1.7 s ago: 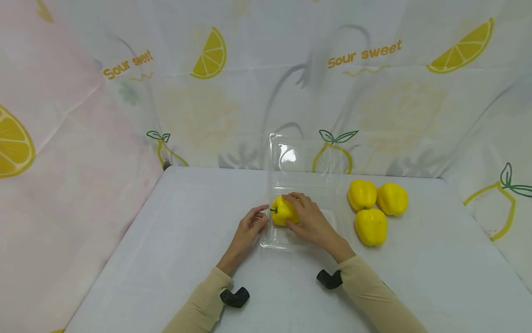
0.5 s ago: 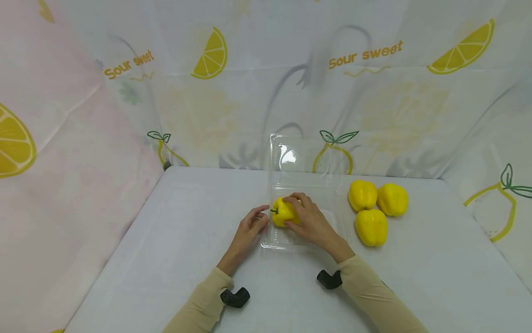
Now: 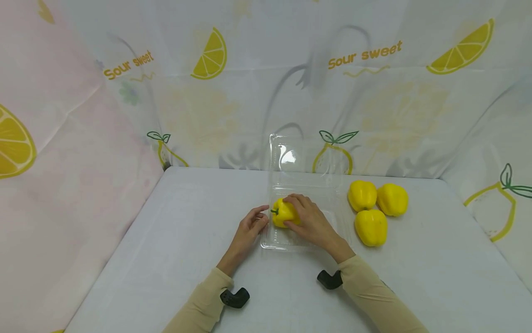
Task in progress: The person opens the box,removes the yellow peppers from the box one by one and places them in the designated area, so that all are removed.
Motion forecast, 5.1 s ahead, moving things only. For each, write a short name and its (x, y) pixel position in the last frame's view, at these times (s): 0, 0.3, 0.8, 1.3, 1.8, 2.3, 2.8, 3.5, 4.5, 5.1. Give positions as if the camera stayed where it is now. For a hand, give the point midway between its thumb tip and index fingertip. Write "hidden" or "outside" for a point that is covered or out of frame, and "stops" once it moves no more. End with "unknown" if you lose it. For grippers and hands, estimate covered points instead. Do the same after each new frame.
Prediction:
yellow bell pepper: (285, 213) (288, 214) (293, 212) (298, 211) (307, 209) (318, 205) (325, 205) (332, 203) (343, 203) (349, 202)
right hand: (280, 213) (282, 213) (288, 211) (295, 209) (303, 207) (316, 203) (324, 202) (334, 200) (348, 199) (354, 198)

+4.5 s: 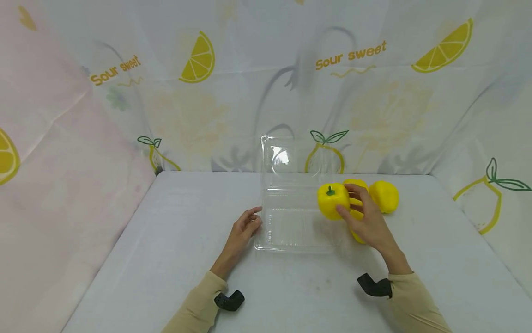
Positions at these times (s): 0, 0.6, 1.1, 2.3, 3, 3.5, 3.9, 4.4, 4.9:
yellow bell pepper: (333, 202) (340, 201) (351, 200) (374, 205) (381, 205) (385, 208) (390, 212) (395, 216) (397, 219)
right hand: (338, 198) (344, 197) (356, 195) (381, 194) (389, 195) (392, 196) (396, 200) (400, 205) (401, 208)

